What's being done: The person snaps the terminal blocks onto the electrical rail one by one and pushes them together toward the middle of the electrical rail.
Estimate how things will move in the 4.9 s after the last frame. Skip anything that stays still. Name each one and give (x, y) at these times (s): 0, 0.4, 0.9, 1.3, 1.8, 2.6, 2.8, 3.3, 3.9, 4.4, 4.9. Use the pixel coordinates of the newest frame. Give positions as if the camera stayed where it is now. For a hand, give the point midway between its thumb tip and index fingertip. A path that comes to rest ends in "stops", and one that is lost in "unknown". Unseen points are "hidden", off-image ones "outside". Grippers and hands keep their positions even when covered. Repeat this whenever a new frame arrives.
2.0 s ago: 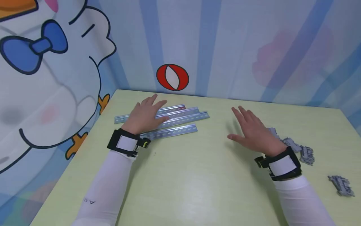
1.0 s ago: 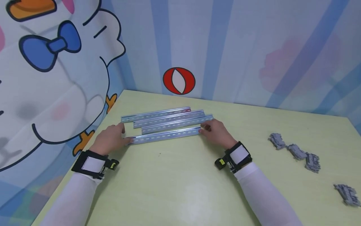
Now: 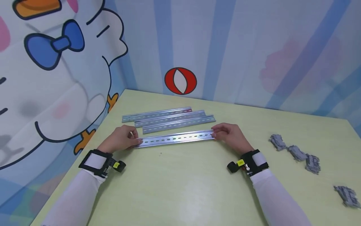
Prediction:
slotted metal DIN rail: (175, 138) (185, 140) (206, 147) (225, 153) (224, 153) (225, 153) (225, 153) (223, 150) stops
gray terminal block: (278, 141) (278, 141) (278, 141) (278, 141) (278, 141) (278, 141) (278, 141) (276, 142) (278, 141) (277, 145) (270, 153)
left hand: (143, 139) (153, 143) (171, 143) (187, 146) (189, 145) (196, 164) stops
right hand: (209, 131) (220, 137) (241, 147) (261, 157) (259, 157) (260, 155) (261, 153) (272, 136) (272, 139) (270, 137) (262, 147)

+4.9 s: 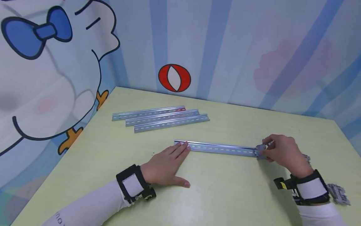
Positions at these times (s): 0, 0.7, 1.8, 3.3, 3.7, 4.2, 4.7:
gray terminal block: (262, 151) (259, 149) (257, 148) (247, 148) (239, 147) (229, 147) (221, 146)
right hand: (255, 145) (252, 143) (251, 143) (241, 142) (235, 142) (225, 141) (217, 139)

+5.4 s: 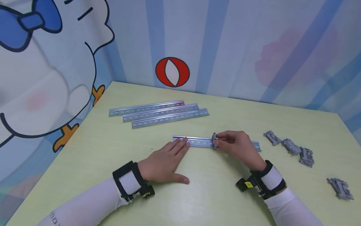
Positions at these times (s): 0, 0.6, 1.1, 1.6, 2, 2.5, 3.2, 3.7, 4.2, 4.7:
gray terminal block: (272, 137) (272, 137) (272, 137) (272, 137) (271, 135) (271, 135) (268, 145) (261, 146) (257, 144) (256, 145)
right hand: (211, 138) (216, 134) (246, 121) (268, 129) (265, 135) (262, 135) (260, 141) (255, 141) (252, 138) (250, 137)

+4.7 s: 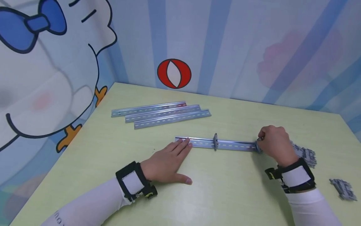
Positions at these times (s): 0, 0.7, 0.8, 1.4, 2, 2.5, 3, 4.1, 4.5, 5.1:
gray terminal block: (259, 146) (259, 146) (259, 146) (245, 144) (235, 144) (226, 143) (219, 143) stops
right hand: (253, 138) (254, 139) (254, 140) (241, 139) (232, 139) (225, 140) (219, 140) (216, 140) (223, 136) (265, 130)

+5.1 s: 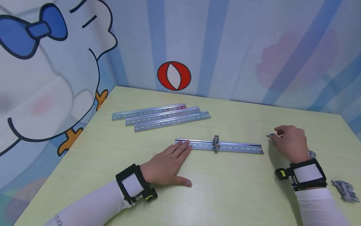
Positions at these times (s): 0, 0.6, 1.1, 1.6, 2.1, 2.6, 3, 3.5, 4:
gray terminal block: (272, 137) (271, 137) (271, 137) (266, 146) (262, 148) (260, 147) (262, 148) (260, 147) (258, 147)
right hand: (266, 132) (265, 135) (264, 133) (259, 140) (257, 141) stops

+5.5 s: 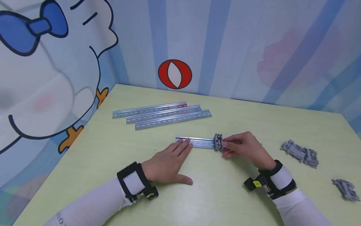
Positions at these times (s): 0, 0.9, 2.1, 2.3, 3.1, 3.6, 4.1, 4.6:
slotted metal DIN rail: (219, 144) (219, 144) (219, 144) (219, 143) (245, 126) (271, 128) (280, 131) (280, 132)
gray terminal block: (215, 142) (215, 142) (215, 143) (215, 144) (242, 123) (268, 125) (278, 128) (278, 128)
gray terminal block: (218, 142) (218, 142) (217, 143) (218, 144) (244, 123) (270, 125) (281, 129) (280, 129)
gray terminal block: (221, 143) (220, 142) (220, 143) (220, 144) (247, 124) (273, 126) (284, 129) (283, 130)
right hand: (218, 142) (250, 140) (254, 141) (255, 139) (280, 126) (306, 133) (314, 140) (311, 142)

